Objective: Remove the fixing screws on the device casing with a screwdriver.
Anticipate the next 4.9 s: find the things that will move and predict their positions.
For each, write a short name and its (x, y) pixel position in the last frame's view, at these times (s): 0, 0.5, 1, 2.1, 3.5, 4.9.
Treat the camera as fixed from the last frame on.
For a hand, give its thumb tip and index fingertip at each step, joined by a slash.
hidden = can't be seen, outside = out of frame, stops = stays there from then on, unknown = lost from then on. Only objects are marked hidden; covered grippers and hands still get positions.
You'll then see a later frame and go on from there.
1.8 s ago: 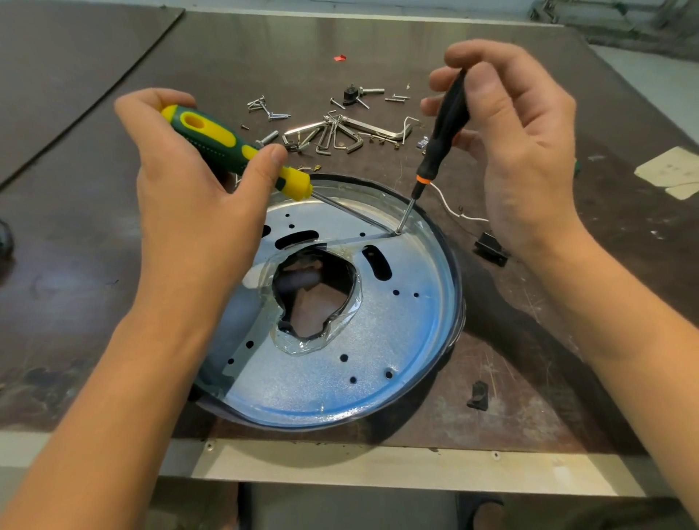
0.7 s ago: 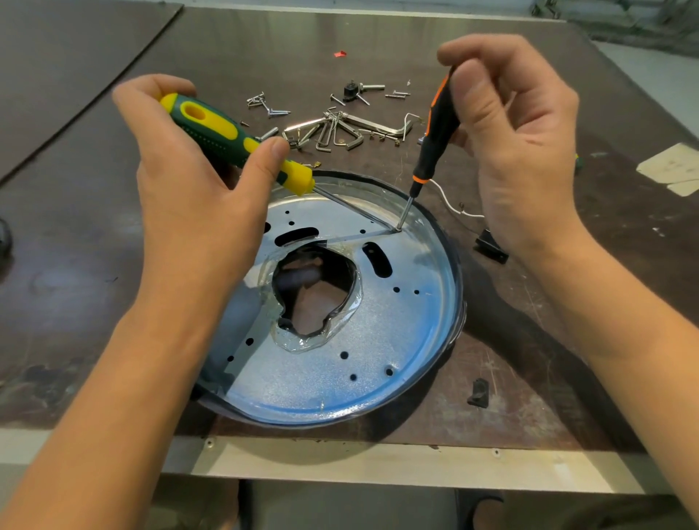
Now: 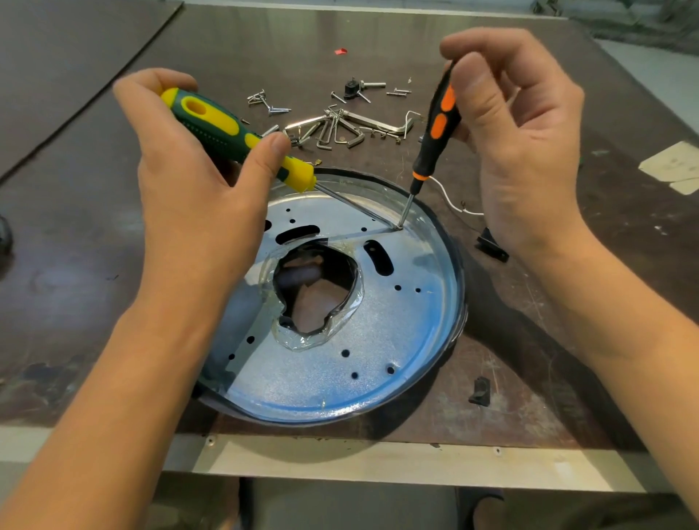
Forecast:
right hand: (454, 73)/(448, 46) (450, 78)/(463, 48) (473, 82)/(462, 48) (478, 83)/(460, 45) (476, 80)/(459, 44) (464, 81)/(458, 36)

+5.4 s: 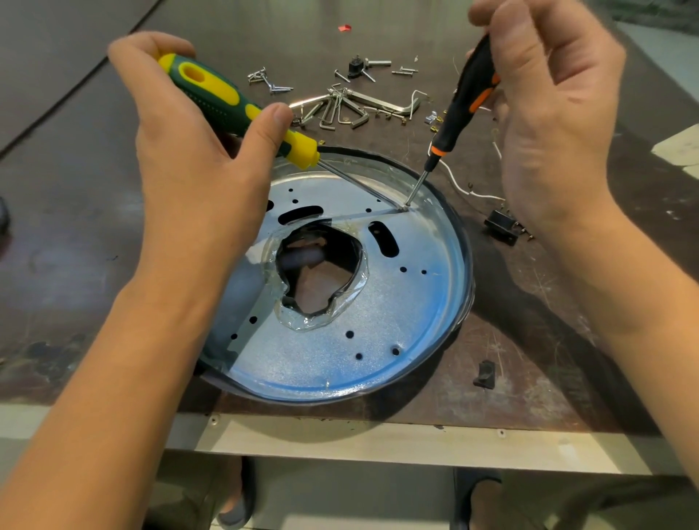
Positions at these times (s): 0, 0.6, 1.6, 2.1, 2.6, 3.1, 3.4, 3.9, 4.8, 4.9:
right hand: (492, 27)/(475, 19) (478, 43)/(471, 10) (474, 40)/(474, 12) (478, 50)/(476, 17) (472, 34)/(476, 6) (499, 45)/(480, 31) (490, 37)/(494, 17) (494, 47)/(484, 23) (461, 38)/(474, 20) (484, 39)/(477, 32)

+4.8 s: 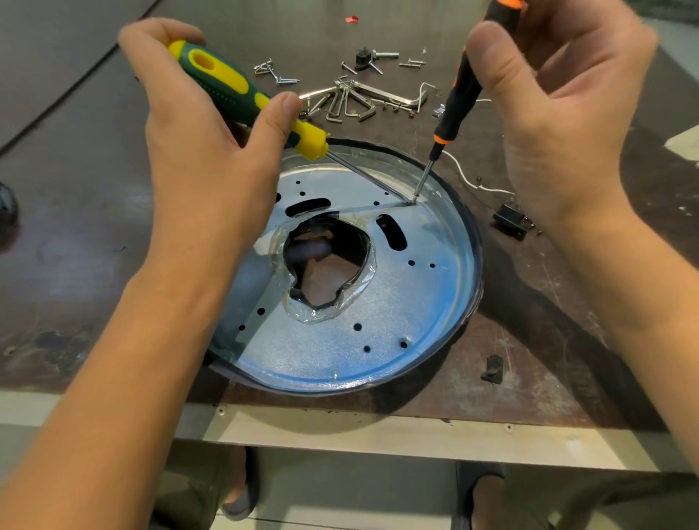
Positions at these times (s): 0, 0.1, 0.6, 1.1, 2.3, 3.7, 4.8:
black and orange screwdriver: (460, 101) (462, 99) (467, 96) (466, 96) (478, 101) (472, 93) (431, 160)
left hand: (292, 99)/(214, 64) (291, 98)/(213, 63) (291, 96)/(216, 59) (294, 99)/(219, 64) (293, 98)/(216, 59) (293, 97)/(215, 62) (290, 96)/(208, 49)
right hand: (476, 24)/(490, 6) (500, 26)/(493, 18) (496, 21)/(500, 15) (490, 23)/outside (524, 32)/outside (510, 29)/outside (402, 190)/(410, 175)

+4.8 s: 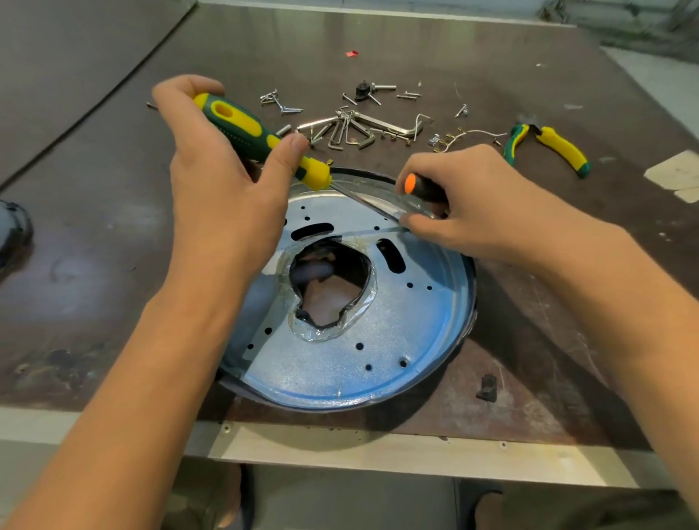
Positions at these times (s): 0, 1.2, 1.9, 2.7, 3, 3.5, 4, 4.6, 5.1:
green and yellow screwdriver: (264, 145) (240, 134) (173, 110) (190, 107) (196, 110) (228, 127) (229, 136) (225, 134) (231, 129)
black and orange screwdriver: (427, 190) (469, 189) (463, 210) (433, 194) (444, 195) (474, 119) (448, 148) (438, 154) (419, 153)
round metal device casing: (340, 291) (341, 294) (341, 297) (328, 305) (327, 318) (332, 315) (338, 314) stops
left hand: (300, 136)/(229, 97) (263, 112)/(204, 75) (200, 84)/(123, 45) (219, 79)/(149, 42) (221, 82)/(153, 52) (247, 99)/(190, 80) (246, 105)/(191, 89) (240, 109)/(187, 80) (252, 100)/(152, 51)
right hand: (400, 217)/(408, 203) (444, 199)/(444, 197) (442, 227)/(475, 238) (422, 206)/(391, 186) (431, 202)/(419, 207) (495, 51)/(516, 39) (456, 109)/(474, 100) (448, 117)/(469, 104) (422, 114)/(439, 99)

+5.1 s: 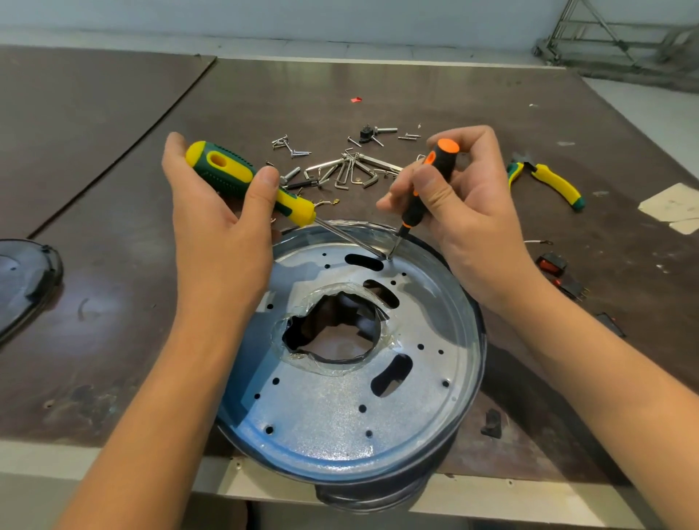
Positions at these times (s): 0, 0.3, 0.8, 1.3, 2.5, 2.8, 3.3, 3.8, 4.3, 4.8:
green and yellow screwdriver: (249, 185) (258, 185) (260, 185) stops
black and orange screwdriver: (417, 202) (410, 200) (423, 192) stops
left hand: (268, 163)/(183, 123) (284, 177)/(176, 123) unknown
right hand: (418, 170)/(432, 156) (399, 178)/(409, 156) (418, 165)/(433, 132) (422, 162)/(438, 124) (440, 163)/(447, 123) (439, 155)/(443, 126) (448, 157)/(442, 129) (450, 156)/(450, 118) (441, 159)/(444, 127) (426, 161)/(439, 133)

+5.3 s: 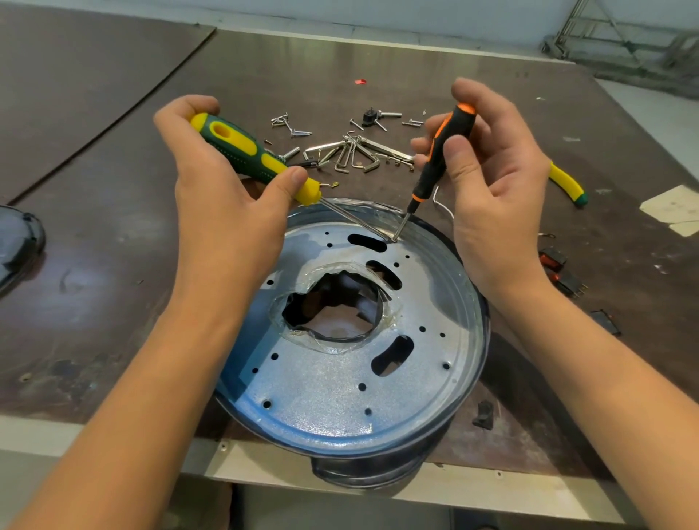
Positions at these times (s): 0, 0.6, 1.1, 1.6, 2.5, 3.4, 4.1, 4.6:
right hand: (448, 148)/(452, 101) (434, 146)/(446, 103) (453, 141)/(458, 100) (443, 137)/(454, 107) (468, 134)/(463, 105) (452, 137)/(453, 99) (448, 139)/(455, 91) (457, 129)/(450, 104)

